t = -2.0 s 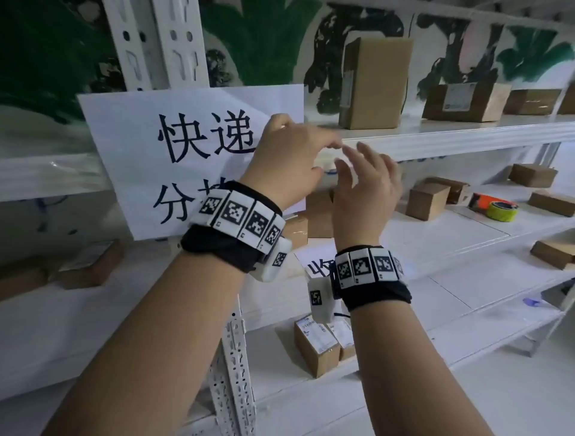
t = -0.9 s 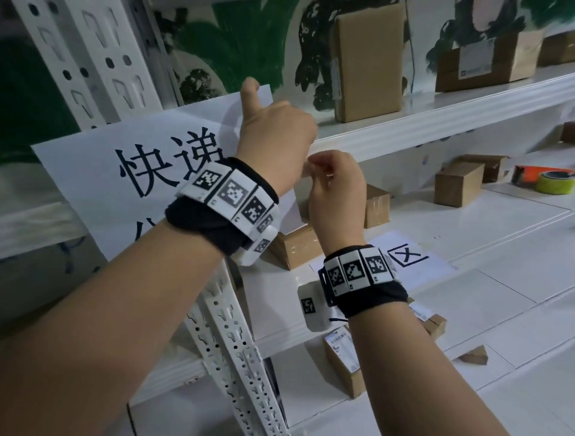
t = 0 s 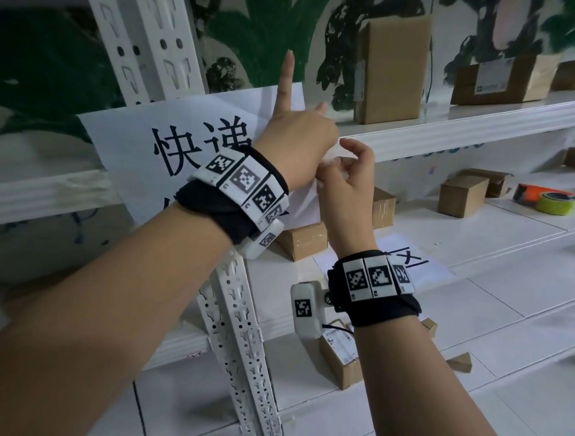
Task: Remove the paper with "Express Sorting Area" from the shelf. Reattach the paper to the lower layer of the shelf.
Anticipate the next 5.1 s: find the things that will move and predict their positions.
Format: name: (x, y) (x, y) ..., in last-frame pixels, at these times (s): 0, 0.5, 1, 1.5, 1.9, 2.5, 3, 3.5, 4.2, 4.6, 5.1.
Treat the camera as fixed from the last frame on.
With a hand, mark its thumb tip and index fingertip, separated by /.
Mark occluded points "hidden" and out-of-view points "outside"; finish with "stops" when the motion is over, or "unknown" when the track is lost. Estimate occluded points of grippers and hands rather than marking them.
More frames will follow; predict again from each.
white paper sign 快递分拣区 (Express Sorting Area): (208, 162) (207, 175) (157, 187) (47, 217) (23, 218) (14, 200) outside outside outside outside outside
left hand: (323, 145)/(324, 150) (284, 172)/(302, 117) (212, 193)/(106, 105) (51, 236)/outside (22, 263)/outside outside outside outside outside outside unknown
right hand: (328, 168)/(338, 143) (299, 177)/(310, 160) (229, 198)/(249, 164) (80, 239)/(69, 225) (57, 271)/(36, 242) (14, 274)/outside (79, 228)/(108, 185) (82, 198)/(95, 185) (40, 227)/(46, 199) (1, 282)/outside outside

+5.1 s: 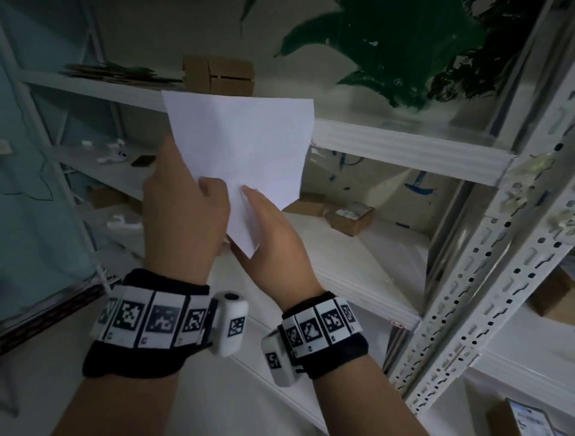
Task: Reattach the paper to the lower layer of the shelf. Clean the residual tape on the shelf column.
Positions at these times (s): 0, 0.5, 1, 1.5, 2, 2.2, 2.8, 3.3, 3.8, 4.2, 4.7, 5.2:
white paper sign 快递分拣区 (Express Sorting Area): (243, 157) (250, 178) (298, 213) (312, 217) (306, 238) (307, 241) (317, 242) (301, 243) stops
left hand: (204, 178)/(185, 134) (257, 184)/(205, 147) (324, 263)/(314, 295) (303, 250)/(304, 260) (294, 247)/(298, 252) (290, 240)/(294, 243) (288, 246)/(291, 258) (366, 219)/(365, 230) (548, 182)/(545, 183) (562, 228)/(552, 224) (557, 220)/(552, 208) (547, 219)/(562, 207)
right hand: (224, 238)/(251, 189) (257, 220)/(245, 207) (338, 233)/(329, 220) (358, 254)/(350, 237) (341, 257)/(338, 246) (341, 256)/(338, 248) (337, 255)/(328, 273) (363, 227)/(355, 240) (552, 167)/(546, 163) outside outside outside

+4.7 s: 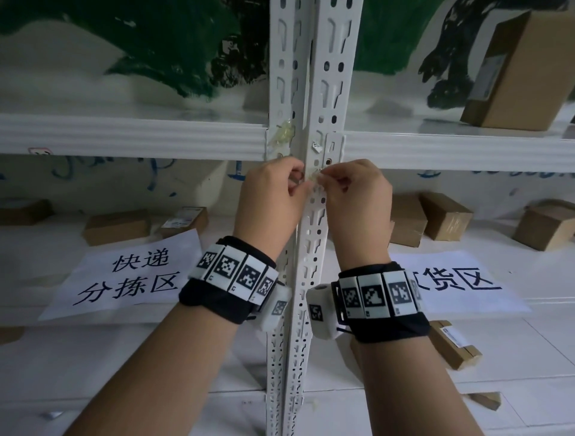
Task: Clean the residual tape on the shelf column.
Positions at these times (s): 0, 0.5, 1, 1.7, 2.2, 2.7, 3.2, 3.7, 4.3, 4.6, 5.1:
crumpled clear tape scrap: (315, 178) (319, 177) (318, 178) (316, 177) (311, 181) (308, 188) (230, 255) (220, 281) hidden hidden hidden
left hand: (311, 180)/(305, 171) (306, 182)/(311, 168) (318, 187)/(309, 181) (314, 177)/(307, 184) (311, 185)/(309, 186) (304, 193)/(307, 179) (219, 199)/(231, 191) (186, 229)/(197, 223) (250, 176)/(244, 158) (293, 139)/(287, 132) (300, 157)/(299, 154)
right hand: (326, 174)/(325, 171) (329, 181)/(328, 181) (327, 178)/(326, 180) (328, 184)/(332, 177) (319, 183)/(318, 183) (313, 192)/(317, 187) (241, 256)/(241, 254) (226, 282)/(230, 277) (237, 201)/(229, 215) (306, 145)/(314, 121) (320, 154)/(321, 148)

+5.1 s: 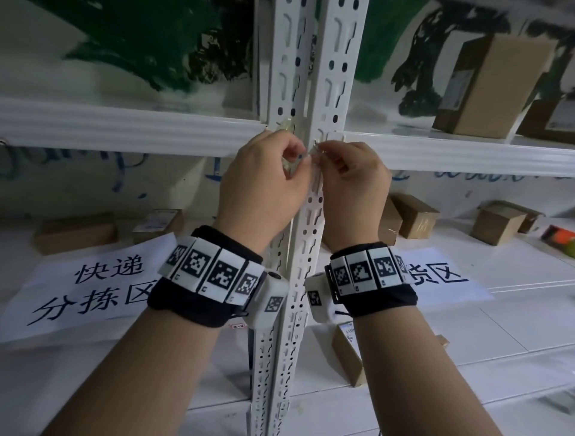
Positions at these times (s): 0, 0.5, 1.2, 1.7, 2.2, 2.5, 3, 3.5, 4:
small whitish tape scrap: (315, 147) (320, 141) (314, 166) (242, 231) (217, 297) (214, 297) hidden hidden hidden
left hand: (307, 154)/(304, 152) (318, 156)/(317, 158) (311, 156)/(308, 156) (226, 172)/(227, 187) (174, 196)/(177, 218) (181, 201)/(182, 222) (241, 140)/(245, 145) (255, 126)/(268, 109) (252, 135)/(269, 114)
right hand: (321, 153)/(322, 147) (333, 144)/(334, 141) (317, 175)/(314, 172) (248, 235)/(246, 232) (222, 302)/(221, 310) (218, 300)/(216, 309) (227, 286)/(213, 282) (295, 122)/(305, 103) (286, 131)/(281, 127)

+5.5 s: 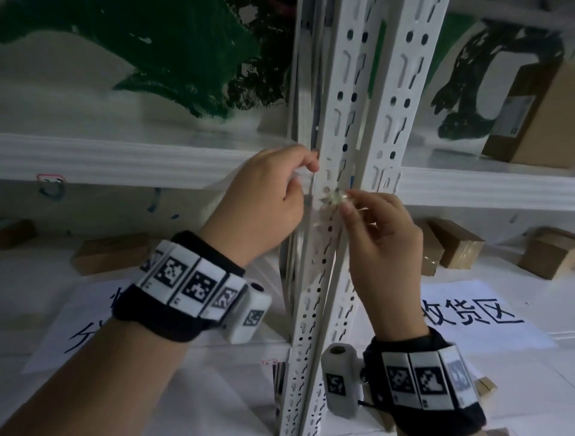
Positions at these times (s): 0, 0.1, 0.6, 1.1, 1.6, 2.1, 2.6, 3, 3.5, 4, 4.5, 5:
yellowish tape scrap: (339, 198) (346, 216) (250, 317) hidden hidden hidden hidden hidden hidden hidden hidden hidden
yellowish tape scrap: (328, 200) (328, 200) (328, 200) (328, 200) (328, 200) (328, 200) (331, 192) (330, 201) (324, 207) (326, 212) (322, 221) (296, 274)
left hand: (298, 178)/(318, 169) (297, 180)/(318, 174) (286, 178)/(307, 186) (279, 179)/(303, 190) (295, 183)/(305, 189) (308, 189)/(313, 189) (308, 192)/(313, 192) (307, 189)/(313, 191) (309, 189)/(312, 190) (308, 191)/(311, 192) (307, 189)/(310, 192) (302, 209)/(302, 212)
right hand: (344, 204)/(343, 195) (348, 225)/(347, 212) (251, 321)/(255, 313) (244, 325)/(242, 319) (235, 335)/(242, 308) (343, 197)/(352, 177) (339, 201)/(341, 184) (338, 208)/(340, 193) (326, 227)/(335, 204) (328, 227)/(335, 208) (329, 224)/(331, 221) (302, 279)/(301, 265)

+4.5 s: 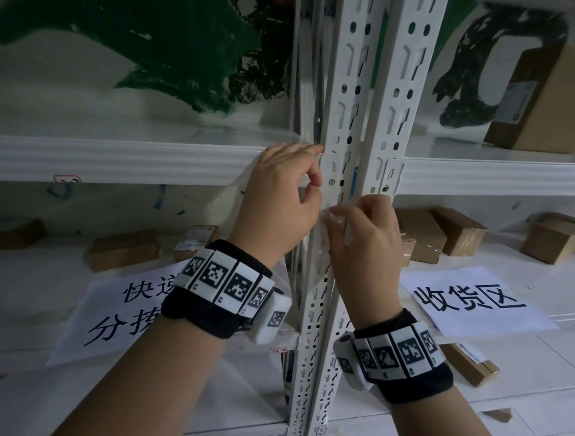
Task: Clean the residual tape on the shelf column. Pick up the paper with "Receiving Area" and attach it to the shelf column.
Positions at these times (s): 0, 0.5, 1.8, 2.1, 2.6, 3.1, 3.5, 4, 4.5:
white paper sign 收货区 (Receiving Area): (472, 299) (472, 299) (472, 299) (472, 299) (472, 299) (472, 299) (472, 299) (455, 299) (455, 296)
yellowish tape scrap: (327, 216) (304, 267) hidden hidden hidden hidden hidden hidden hidden
left hand: (313, 185)/(316, 187) (308, 205)/(309, 208) (255, 292)/(261, 293) (300, 283)/(306, 276) (330, 288)/(337, 291) (468, 346)/(470, 344) (528, 326)/(521, 319) (529, 328)/(531, 311) (520, 304)/(516, 312)
right hand: (334, 218)/(336, 215) (309, 272)/(308, 259) (264, 334)/(261, 313) (297, 299)/(298, 314) (334, 296)/(353, 314) (473, 349)/(502, 373) (538, 318)/(533, 306) (555, 309)/(544, 296) (535, 282)/(542, 299)

